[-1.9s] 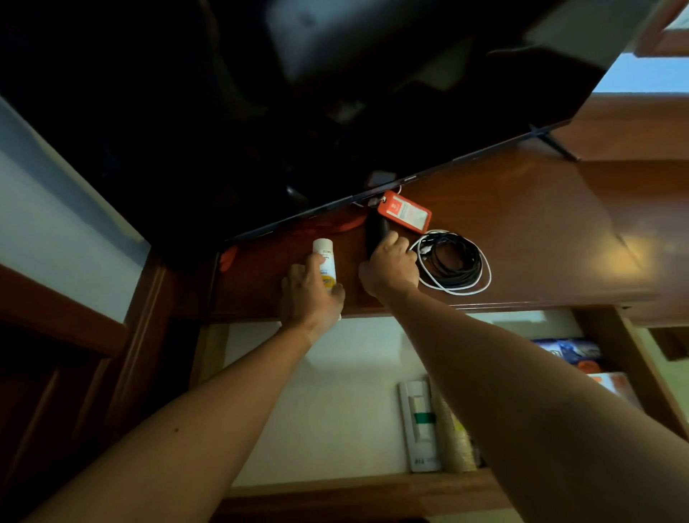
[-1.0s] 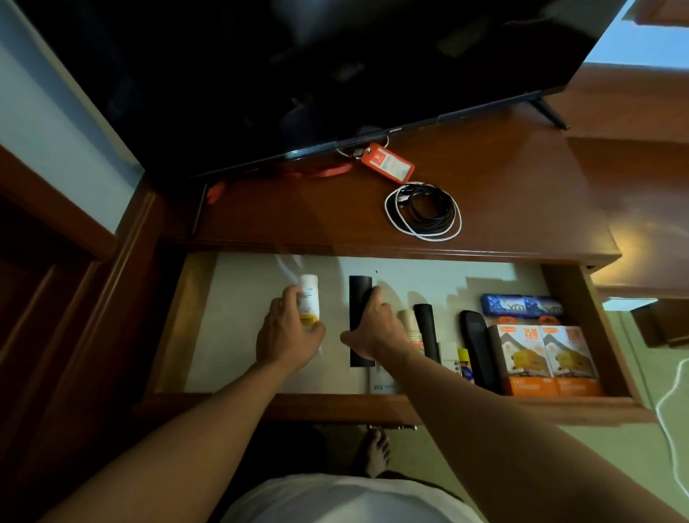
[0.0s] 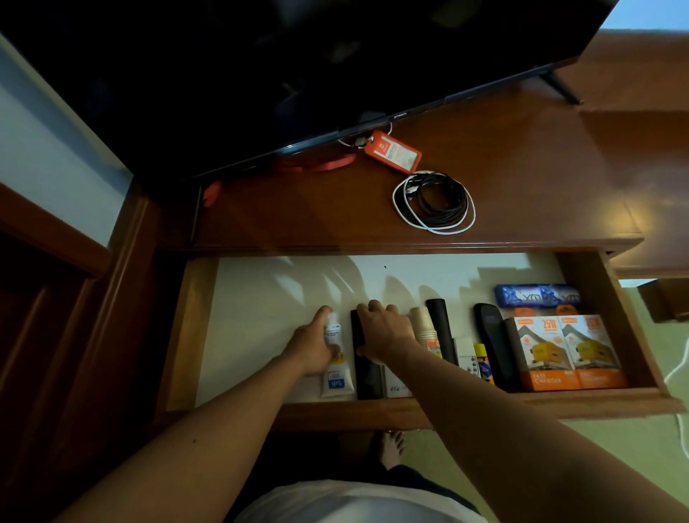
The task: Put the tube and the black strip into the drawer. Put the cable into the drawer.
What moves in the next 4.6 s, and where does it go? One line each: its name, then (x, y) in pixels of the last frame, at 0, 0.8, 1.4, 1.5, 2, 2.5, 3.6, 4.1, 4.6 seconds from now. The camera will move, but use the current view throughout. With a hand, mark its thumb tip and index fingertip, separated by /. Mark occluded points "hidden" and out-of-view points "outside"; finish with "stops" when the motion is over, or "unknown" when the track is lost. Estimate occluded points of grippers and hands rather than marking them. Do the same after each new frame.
coiled black and white cable: (434, 203) (434, 203) (434, 203) (434, 203) (434, 203) (434, 203) (429, 204) (424, 212) (429, 221)
left hand: (338, 347)/(333, 310) (347, 350)/(341, 309) (347, 350)/(339, 309) (346, 351)/(340, 311) (346, 350)/(335, 307) (362, 275)/(355, 243) (378, 220)/(356, 187) stops
right hand: (359, 350)/(362, 310) (365, 345)/(366, 308) (366, 344)/(366, 306) (366, 345)/(367, 305) (372, 348)/(367, 308) (384, 288)/(378, 268) (440, 198)/(457, 184) (445, 198)/(460, 186) (461, 213)/(465, 203)

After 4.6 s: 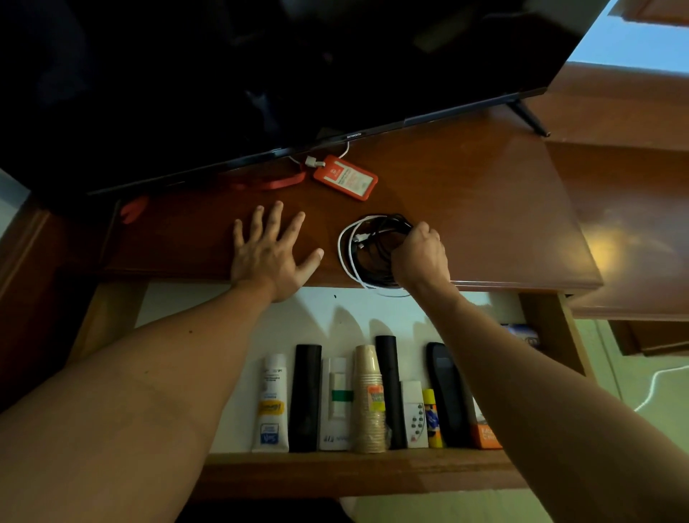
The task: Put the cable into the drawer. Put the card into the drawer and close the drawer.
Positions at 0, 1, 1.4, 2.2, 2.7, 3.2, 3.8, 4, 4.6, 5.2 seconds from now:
coiled black and white cable: (376, 253) (351, 321) (338, 316) (329, 315) (332, 315) (333, 313) (341, 320) stops
red card holder with lanyard: (346, 178) (346, 178) (346, 178) (346, 178) (346, 178) (346, 178) (346, 178) (339, 173) (353, 192) (361, 251)
left hand: (318, 250)/(300, 212) (320, 249)/(299, 211) (319, 249)/(300, 211) (318, 249)/(299, 211) (319, 249)/(298, 211) (319, 249)/(299, 212) (320, 248)/(300, 212) (319, 249)/(300, 211) (320, 249)/(300, 211) (296, 238)/(301, 202)
right hand: (411, 247)/(417, 235) (377, 314)/(379, 307) (356, 304)/(356, 292) (307, 318)/(324, 285) (311, 326)/(324, 291) (321, 334)/(332, 308) (337, 206)/(343, 186) (332, 192)/(341, 164) (345, 202)/(369, 174) (361, 259)/(367, 252)

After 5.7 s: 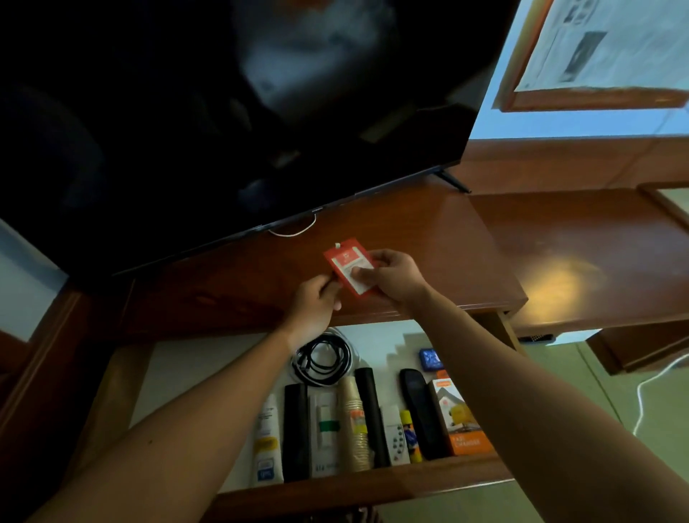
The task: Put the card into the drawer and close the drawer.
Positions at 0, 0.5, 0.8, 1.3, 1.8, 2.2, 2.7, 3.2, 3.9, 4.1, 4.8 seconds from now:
red card holder with lanyard: (353, 266) (368, 306) (367, 281) (382, 308) (372, 272) (383, 282) (387, 316) (381, 325) (410, 331) (411, 331) (401, 351)
left hand: (337, 280)/(343, 295) (351, 283)/(352, 286) (347, 288)/(354, 285) (376, 293)/(374, 299) (357, 294)/(363, 293) (378, 305)/(375, 324) (382, 313)/(378, 307) (378, 319)/(378, 311) (380, 324)/(391, 324) (383, 325)/(393, 323) (352, 296)/(331, 264)
right hand: (354, 273)/(362, 261) (378, 296)/(372, 285) (380, 278)/(372, 273) (391, 297)/(389, 285) (385, 271)/(386, 267) (397, 279)/(403, 269) (393, 308)/(390, 298) (382, 341)/(382, 313) (400, 309)/(398, 327) (400, 319)/(397, 326) (399, 338)/(397, 337)

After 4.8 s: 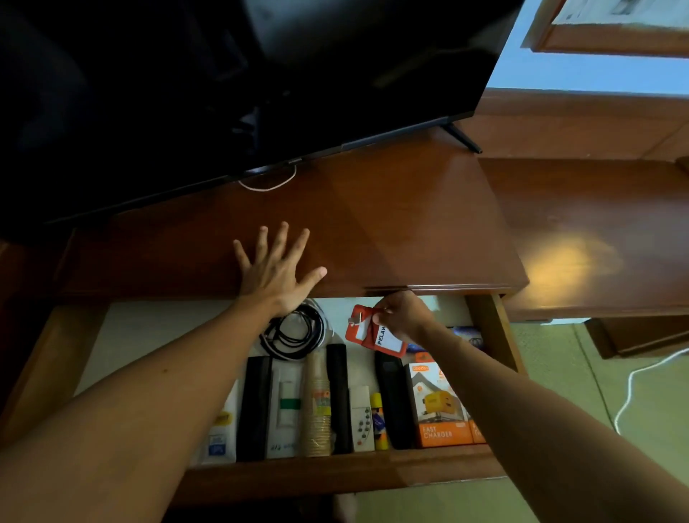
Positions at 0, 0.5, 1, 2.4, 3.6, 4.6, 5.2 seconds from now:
red card holder with lanyard: (376, 331) (357, 322) (356, 328) (358, 330) (348, 377) hidden hidden
wooden drawer: (285, 388) (285, 388) (285, 388) (285, 388) (272, 401) (281, 351) (288, 316)
left hand: (323, 267)/(304, 228) (323, 265)/(305, 232) (322, 265)/(305, 232) (312, 273)/(297, 243) (244, 507)/(232, 435) (253, 395)/(214, 337) (264, 313)/(230, 236)
right hand: (377, 316)/(375, 314) (358, 313)/(357, 305) (358, 322)/(356, 314) (366, 333)/(359, 316) (353, 510)/(371, 435) (344, 393)/(367, 343) (339, 320)/(357, 241)

